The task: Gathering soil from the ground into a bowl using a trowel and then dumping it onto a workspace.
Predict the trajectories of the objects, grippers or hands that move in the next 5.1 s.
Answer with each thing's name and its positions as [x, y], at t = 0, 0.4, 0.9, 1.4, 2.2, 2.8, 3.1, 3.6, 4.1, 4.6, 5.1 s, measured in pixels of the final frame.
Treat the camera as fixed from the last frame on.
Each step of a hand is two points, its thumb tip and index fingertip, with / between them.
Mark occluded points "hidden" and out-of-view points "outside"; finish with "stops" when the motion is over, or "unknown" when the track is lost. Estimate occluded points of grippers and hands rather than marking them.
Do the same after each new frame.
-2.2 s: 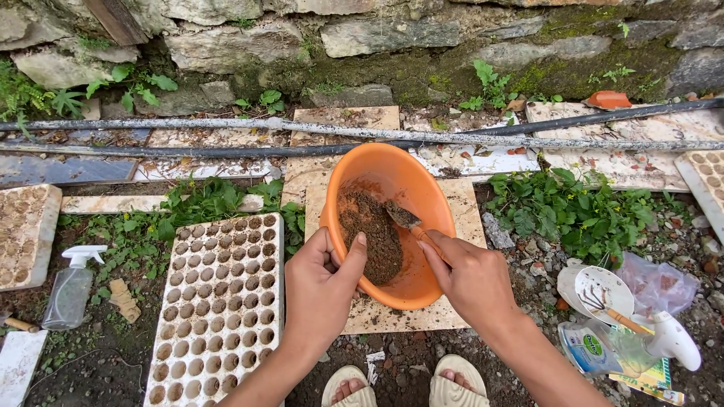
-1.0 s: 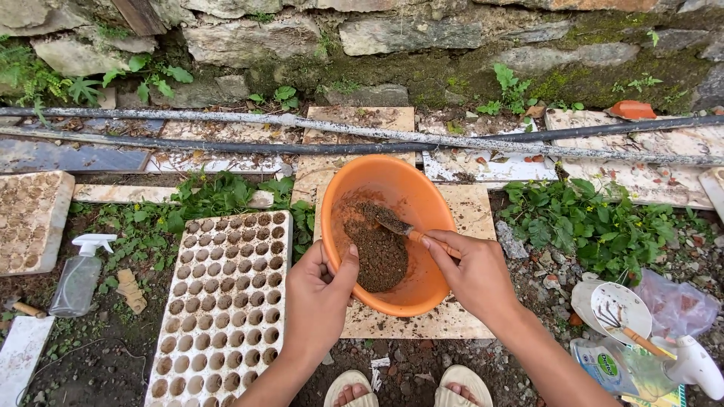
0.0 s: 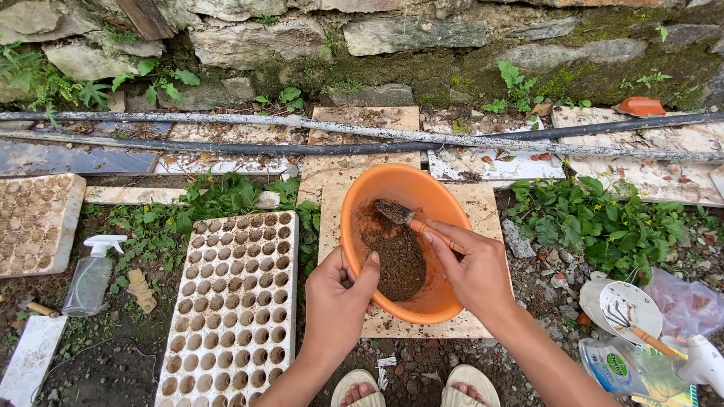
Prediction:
orange plastic bowl: [405, 243] [387, 248] [408, 262] [415, 254] [417, 242] [452, 210] [461, 212] [453, 207] [447, 211] [439, 205] [430, 214]
wide mini trowel with orange wooden handle: [419, 226] [444, 198] [461, 250] [469, 270] [449, 276] [480, 237] [488, 246] [482, 245] [473, 237] [470, 244] [469, 244]
left hand: [377, 258]/[363, 286] [354, 259]/[345, 283] [356, 278]/[344, 288] [349, 272]/[357, 279] [351, 248]/[357, 260] [386, 195]/[382, 201] [394, 198]/[416, 179] [388, 194]/[388, 200] [384, 195]/[403, 185] [377, 190]/[394, 183] [375, 198]/[371, 202]
right hand: [429, 238]/[428, 223] [453, 203]/[454, 196] [465, 263]/[461, 247] [474, 278]/[465, 265] [454, 284]/[447, 277] [483, 247]/[483, 240] [495, 256]/[495, 242] [493, 254]/[492, 240] [484, 245]/[484, 234] [483, 253]/[479, 239] [478, 244]/[479, 236]

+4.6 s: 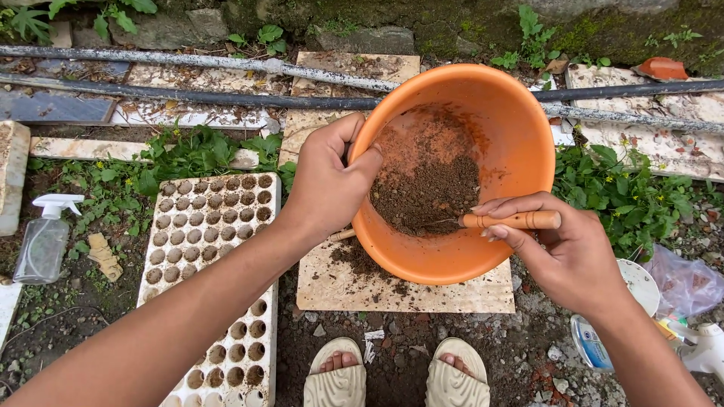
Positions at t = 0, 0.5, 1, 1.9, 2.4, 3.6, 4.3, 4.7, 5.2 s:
orange plastic bowl: [451, 173] [438, 184] [439, 182] [439, 185] [424, 203] [403, 202] [395, 211] [372, 200] [395, 207]
wide mini trowel with orange wooden handle: [482, 220] [480, 219] [487, 217] [474, 227] [440, 231] [419, 225] [413, 229] [464, 190] [439, 213]
left hand: [376, 152]/[397, 144] [372, 161]/[367, 167] [370, 160]/[358, 168] [373, 163]/[360, 169] [368, 179]/[373, 190] [349, 187]/[348, 186] [349, 185]/[351, 201] [329, 176]/[333, 190] [340, 184]/[338, 199]
right hand: [496, 231]/[493, 214] [491, 220]/[492, 210] [496, 220]/[498, 207] [486, 232]/[482, 219] [464, 215]/[458, 219] [436, 222]/[431, 213] [437, 218]/[430, 220] [488, 177]/[480, 180] [450, 211]/[452, 202]

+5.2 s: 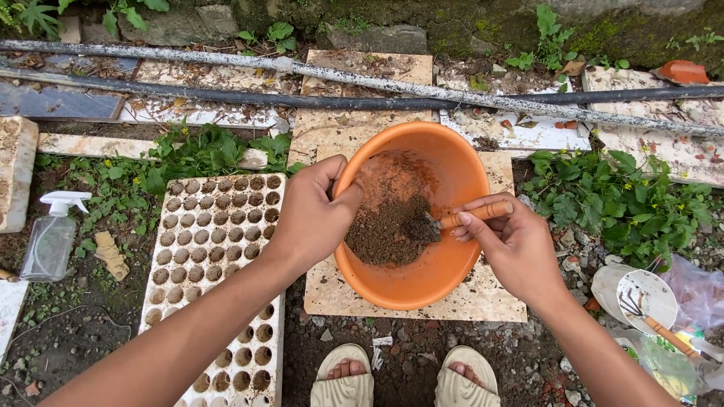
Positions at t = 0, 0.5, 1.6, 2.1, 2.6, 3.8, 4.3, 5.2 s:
orange plastic bowl: [409, 215] [414, 215] [422, 214] [396, 211] [402, 207] [395, 214] [407, 210] [411, 178]
wide mini trowel with orange wooden handle: [454, 220] [442, 228] [421, 237] [438, 225] [427, 236] [447, 228] [451, 231] [459, 204]
left hand: [353, 189]/[351, 205] [355, 189]/[355, 205] [367, 183]/[369, 202] [353, 182]/[352, 199] [352, 183]/[355, 199] [343, 189]/[342, 207] [347, 190]/[348, 209] [359, 192]/[360, 213]
right hand: [465, 219]/[467, 209] [455, 219]/[455, 214] [442, 237]/[438, 226] [469, 214]/[460, 215] [446, 235]/[441, 223] [455, 231]/[453, 221] [461, 237]/[460, 225] [465, 212]/[468, 206]

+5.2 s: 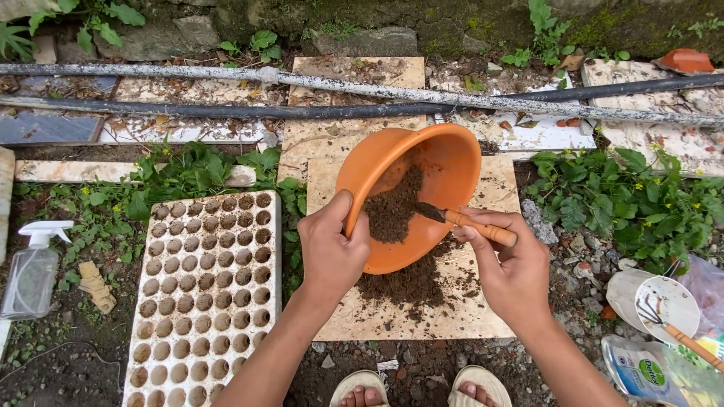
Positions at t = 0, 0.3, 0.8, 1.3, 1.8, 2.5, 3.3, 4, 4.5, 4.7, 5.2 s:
orange plastic bowl: [407, 197] [404, 200] [398, 185] [407, 175] [389, 170] [404, 168] [612, 232] stops
wide mini trowel with orange wooden handle: [462, 220] [472, 220] [474, 224] [485, 231] [500, 249] [526, 273] [625, 336] [610, 342] [452, 239] [434, 255] [435, 252]
narrow mini trowel with light wooden handle: hidden hidden hidden hidden [359, 265] [359, 265] [359, 265] [357, 257] [345, 244] [359, 258] [349, 262]
left hand: [352, 212]/[354, 236] [361, 221]/[366, 242] [355, 210]/[358, 238] [369, 209]/[369, 238] [355, 197]/[358, 222] [367, 201]/[380, 215] [543, 282]/[530, 253] [344, 262]/[340, 253] [338, 265]/[341, 240] [354, 262]/[354, 253] [349, 267]/[351, 258]
right hand: [468, 229]/[472, 222] [481, 230]/[484, 221] [482, 234]/[487, 227] [491, 243]/[495, 234] [510, 261]/[513, 252] [533, 291]/[541, 280] [651, 368]/[639, 359] [630, 366]/[619, 336] [463, 263]/[451, 240] [445, 280]/[435, 260] [444, 275]/[436, 255]

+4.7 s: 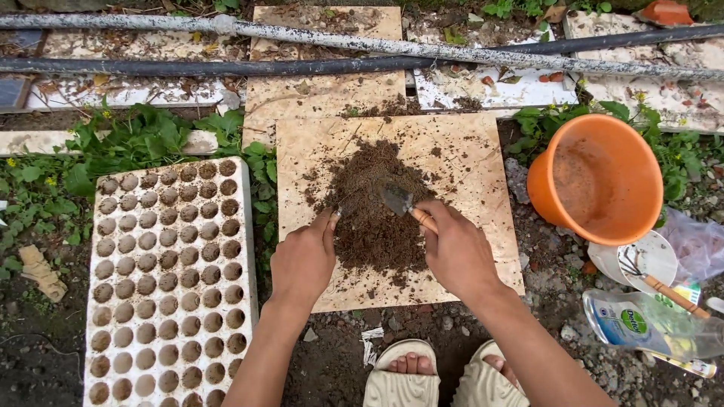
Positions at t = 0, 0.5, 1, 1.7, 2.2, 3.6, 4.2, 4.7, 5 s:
wide mini trowel with orange wooden handle: [416, 213] [417, 209] [388, 213] [400, 222] [406, 250] [400, 259] [455, 262] [428, 258] [422, 260]
narrow mini trowel with light wooden handle: [336, 217] [325, 222] [327, 233] [318, 229] [299, 233] [328, 274] [341, 235] [369, 246] [372, 253]
left hand: [331, 223]/[331, 215] [325, 230]/[327, 221] [328, 239]/[339, 234] [318, 234]/[330, 227] [301, 245]/[307, 232] [326, 283]/[336, 268] [342, 248]/[348, 231] [369, 265]/[367, 247] [372, 272]/[377, 257]
right hand: [428, 238]/[418, 218] [427, 233]/[418, 213] [395, 233]/[385, 217] [414, 244]/[401, 221] [422, 275]/[409, 237] [423, 285]/[400, 249] [460, 287]/[460, 254] [434, 286]/[435, 249] [432, 293]/[429, 253]

